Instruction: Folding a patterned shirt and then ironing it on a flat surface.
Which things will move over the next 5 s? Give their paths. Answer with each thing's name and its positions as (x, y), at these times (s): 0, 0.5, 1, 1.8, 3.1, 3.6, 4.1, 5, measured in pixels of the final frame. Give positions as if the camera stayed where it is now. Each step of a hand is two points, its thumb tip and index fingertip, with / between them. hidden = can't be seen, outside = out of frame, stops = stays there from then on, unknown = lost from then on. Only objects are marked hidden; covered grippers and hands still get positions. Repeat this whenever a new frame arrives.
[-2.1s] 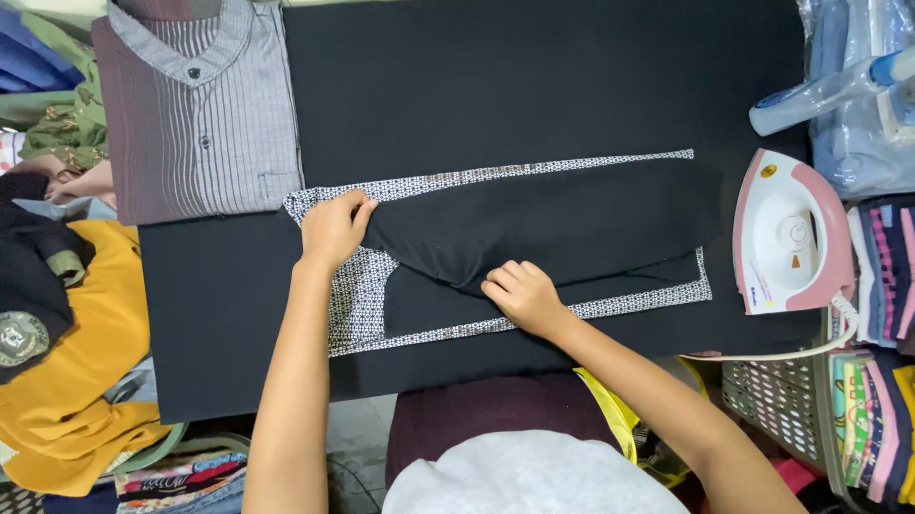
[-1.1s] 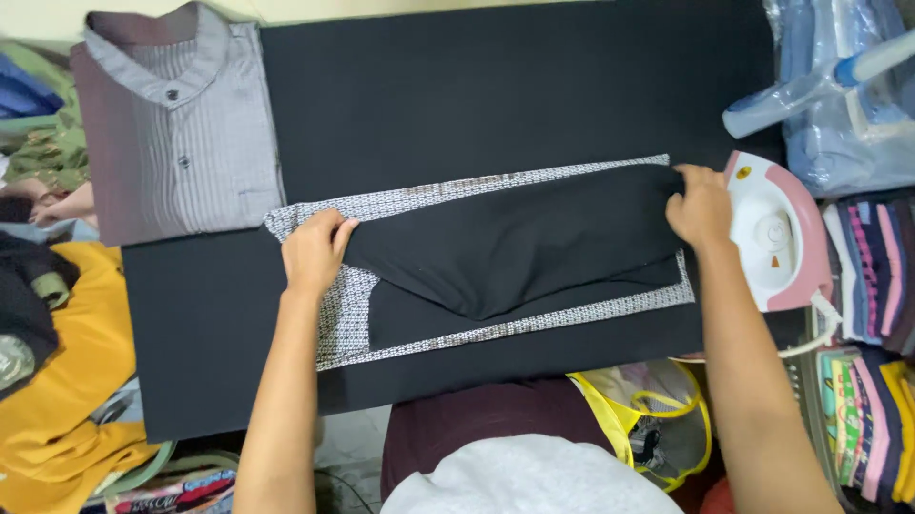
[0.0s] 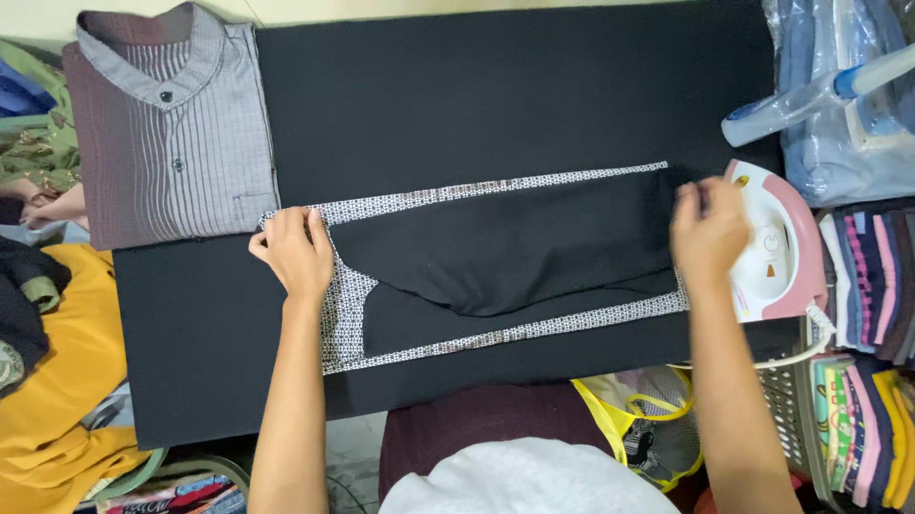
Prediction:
black and white patterned shirt: (479, 264) (479, 265) (479, 264) (479, 267) (504, 257) stops
left hand: (316, 210)/(314, 216) (317, 213)/(315, 218) (313, 214)/(312, 217) (300, 212)/(284, 209) (385, 276)/(365, 271) (365, 266)/(356, 271) (377, 238)/(379, 258) (363, 229)/(345, 225)
right hand: (681, 193)/(694, 191) (630, 199)/(640, 182) (645, 186)/(648, 189) (642, 170)/(666, 190) (661, 201)/(701, 211) (665, 213)/(709, 215) (661, 219)/(694, 216) (663, 200)/(684, 221)

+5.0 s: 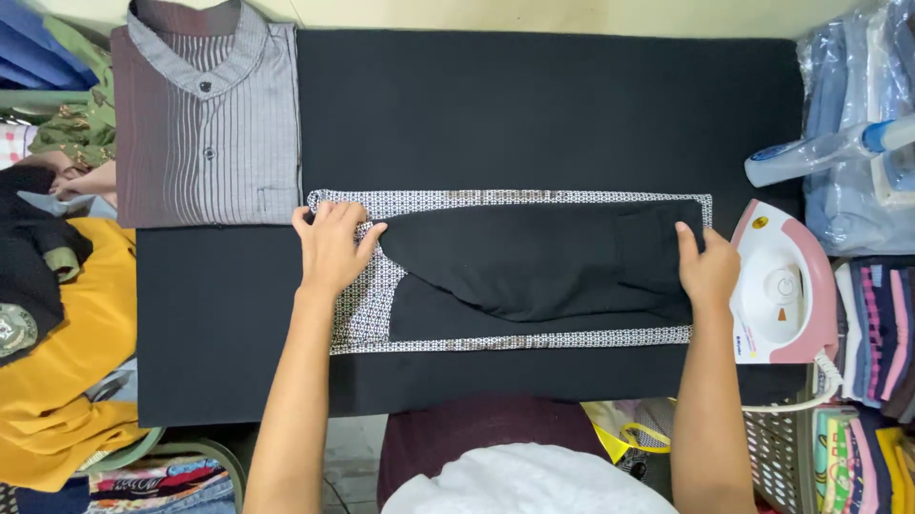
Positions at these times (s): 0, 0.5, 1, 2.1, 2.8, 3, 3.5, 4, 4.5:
black and white patterned shirt: (510, 270) (511, 273) (516, 268) (524, 263) (475, 238) (518, 249) (528, 249) (524, 253) (577, 267)
left hand: (381, 226)/(364, 221) (464, 217)/(451, 181) (413, 213)/(370, 179) (351, 330)/(348, 322) (512, 340)/(491, 328) (593, 346)/(597, 328) (626, 297)/(623, 284) (605, 206)/(597, 190) (452, 264)/(430, 233)
right hand: (678, 226)/(697, 249) (537, 217)/(551, 177) (632, 212)/(657, 181) (348, 215)/(351, 204) (522, 143)/(490, 132) (604, 184)/(587, 178) (653, 234)/(641, 221) (583, 329)/(596, 312) (686, 259)/(717, 257)

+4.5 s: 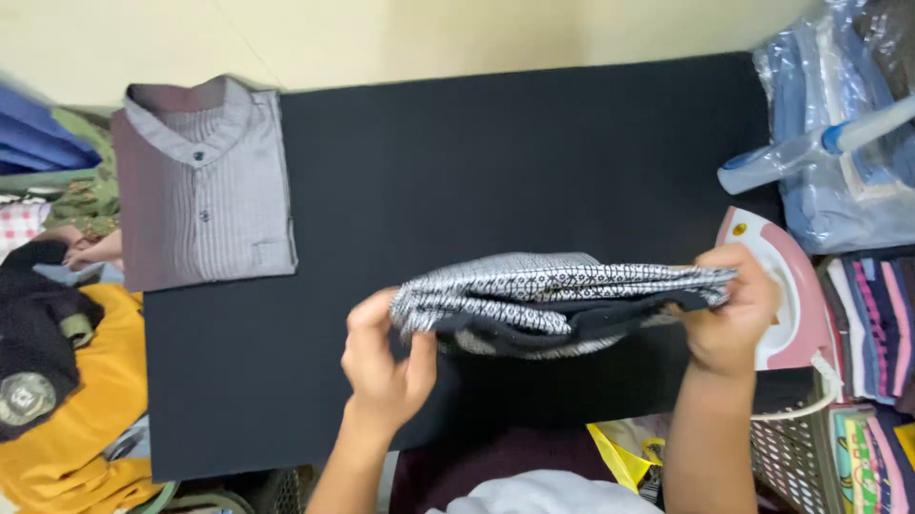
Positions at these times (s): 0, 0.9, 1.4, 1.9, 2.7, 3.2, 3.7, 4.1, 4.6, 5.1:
black and white patterned shirt: (550, 300) (474, 282) (474, 276) (476, 270) (474, 269) (470, 265) (471, 275) (470, 282) (469, 279) (463, 275)
pink and white iron: (783, 293) (783, 293) (783, 293) (783, 293) (783, 293) (783, 293) (764, 289) (638, 313) (542, 226) (530, 204)
left hand: (424, 310)/(399, 284) (404, 201)/(396, 178) (410, 198)/(414, 185) (391, 204)/(383, 208) (394, 204)/(384, 206) (463, 342)/(440, 304) (458, 341)/(425, 308) (487, 329)/(460, 292) (486, 327)/(459, 289) (482, 332)/(452, 293)
right hand: (662, 279)/(691, 276) (490, 177)/(488, 166) (448, 176)/(457, 176) (526, 175)/(536, 183) (520, 180)/(532, 190) (509, 328)/(515, 287) (760, 296)/(822, 286) (648, 312)/(657, 301) (551, 222)/(573, 207) (546, 207)/(552, 186)

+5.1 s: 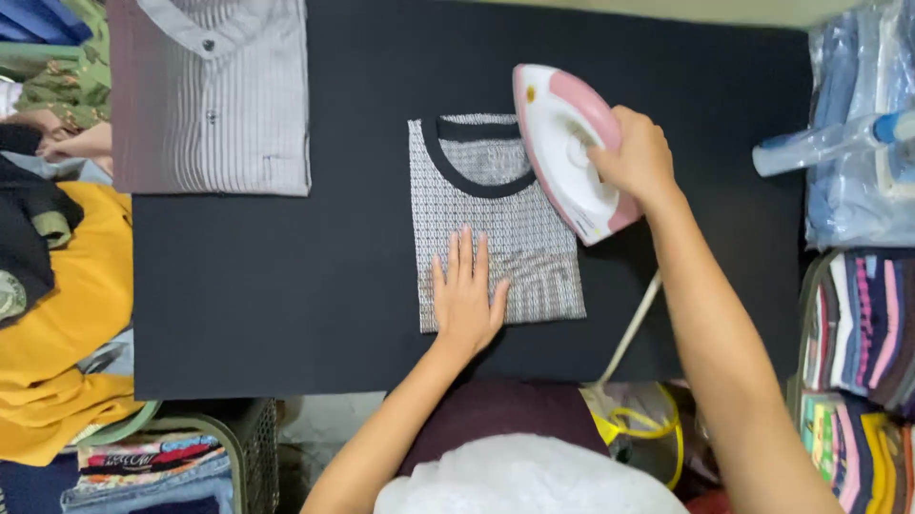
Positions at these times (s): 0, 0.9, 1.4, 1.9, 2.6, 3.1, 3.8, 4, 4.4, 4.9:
pink and white iron: (575, 153) (473, 182) (498, 215) (490, 280) (512, 347) (555, 290) (574, 205) (590, 167) (651, 181) (661, 185)
left hand: (505, 283)/(480, 238) (495, 297)/(473, 250) (432, 139)/(444, 131) (439, 137)/(443, 135) (434, 146)/(441, 132) (505, 272)/(480, 233) (508, 271)/(481, 232) (507, 269)/(480, 230) (432, 215)/(412, 192) (433, 146)/(416, 148)
right hand: (591, 157)/(600, 136) (491, 172)/(489, 153) (499, 208)/(494, 185) (506, 280)/(497, 261) (536, 366)/(520, 344) (571, 299)/(587, 282) (586, 207)/(606, 196) (606, 164)/(629, 154) (650, 162)/(689, 146) (551, 139)/(565, 137)

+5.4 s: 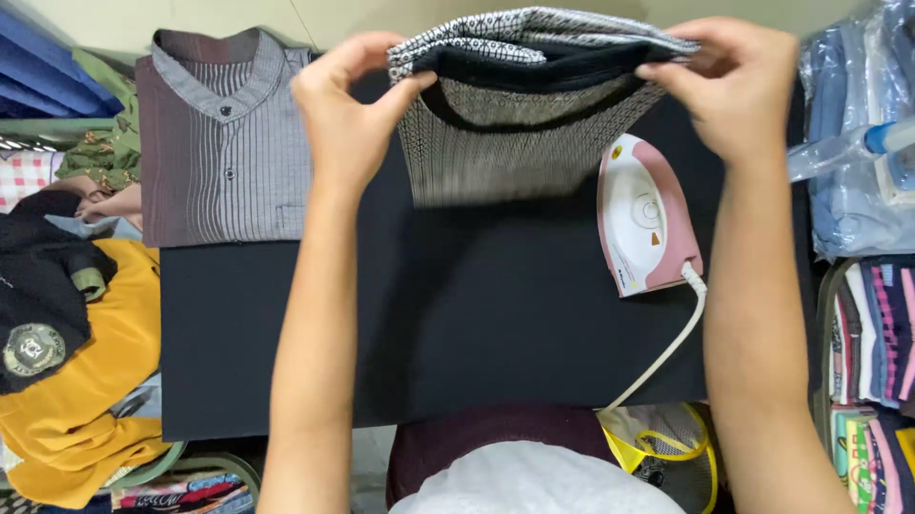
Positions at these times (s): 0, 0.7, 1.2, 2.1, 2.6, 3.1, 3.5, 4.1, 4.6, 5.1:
black and white patterned shirt: (522, 100) (490, 237) (489, 234) (488, 235) (488, 235) (488, 233) (489, 242) (490, 243) (492, 231) (491, 233)
pink and white iron: (648, 217) (648, 217) (635, 202) (472, 168) (490, 169) (587, 175) (495, 198) (500, 209) (463, 240) (578, 239)
left hand: (426, 82)/(411, 58) (424, 332)/(424, 327) (479, 288)/(449, 255) (485, 276)/(441, 242) (484, 275)/(439, 240) (483, 278)/(439, 244) (473, 303)/(435, 265) (466, 313)/(421, 278) (462, 315)/(412, 282) (452, 316)/(409, 284)
right hand: (643, 82)/(654, 58) (567, 328)/(567, 323) (650, 201)/(678, 179) (471, 161)/(464, 138) (497, 159)/(490, 136) (605, 159)/(614, 140) (505, 190)/(497, 175) (504, 202)/(499, 184) (466, 230)/(464, 213) (593, 236)/(599, 210)

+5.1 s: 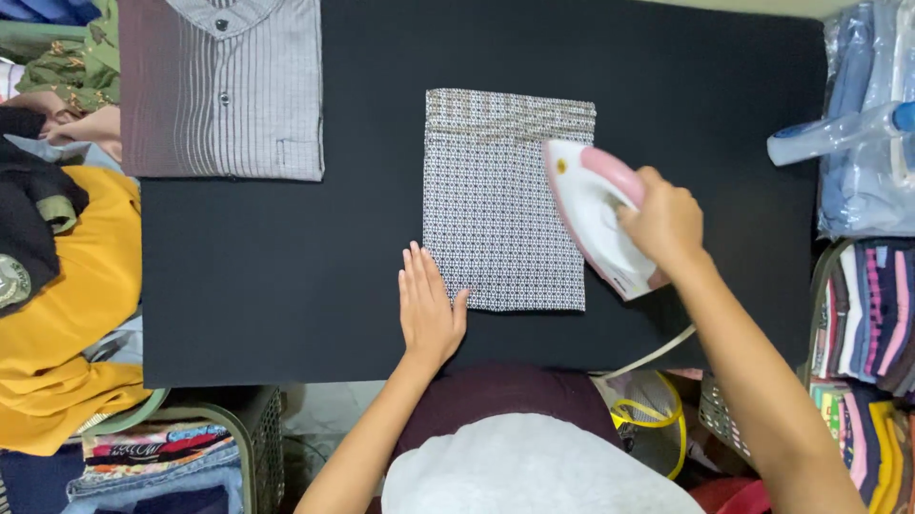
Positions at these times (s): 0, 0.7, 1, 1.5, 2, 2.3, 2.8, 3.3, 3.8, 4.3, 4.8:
pink and white iron: (606, 216) (500, 295) (536, 331) (612, 275) (605, 173) (602, 164) (552, 162) (522, 154) (522, 159) (524, 154) (520, 126)
left hand: (465, 288)/(422, 252) (392, 319)/(377, 282) (394, 282)/(384, 248) (506, 254)/(484, 212) (506, 252)/(484, 210) (504, 250)/(482, 210) (503, 247)/(480, 207) (446, 209)/(441, 192) (439, 95)/(431, 110) (402, 104)/(382, 96) (490, 230)/(452, 194)
right hand: (620, 213)/(629, 186) (504, 315)/(494, 289) (554, 341)/(545, 311) (623, 264)/(648, 253) (616, 164)/(639, 137) (616, 156)/(626, 122) (561, 163)/(554, 121) (528, 156)/(515, 131) (527, 165)/(515, 136) (524, 157)/(515, 130) (528, 107)/(523, 70)

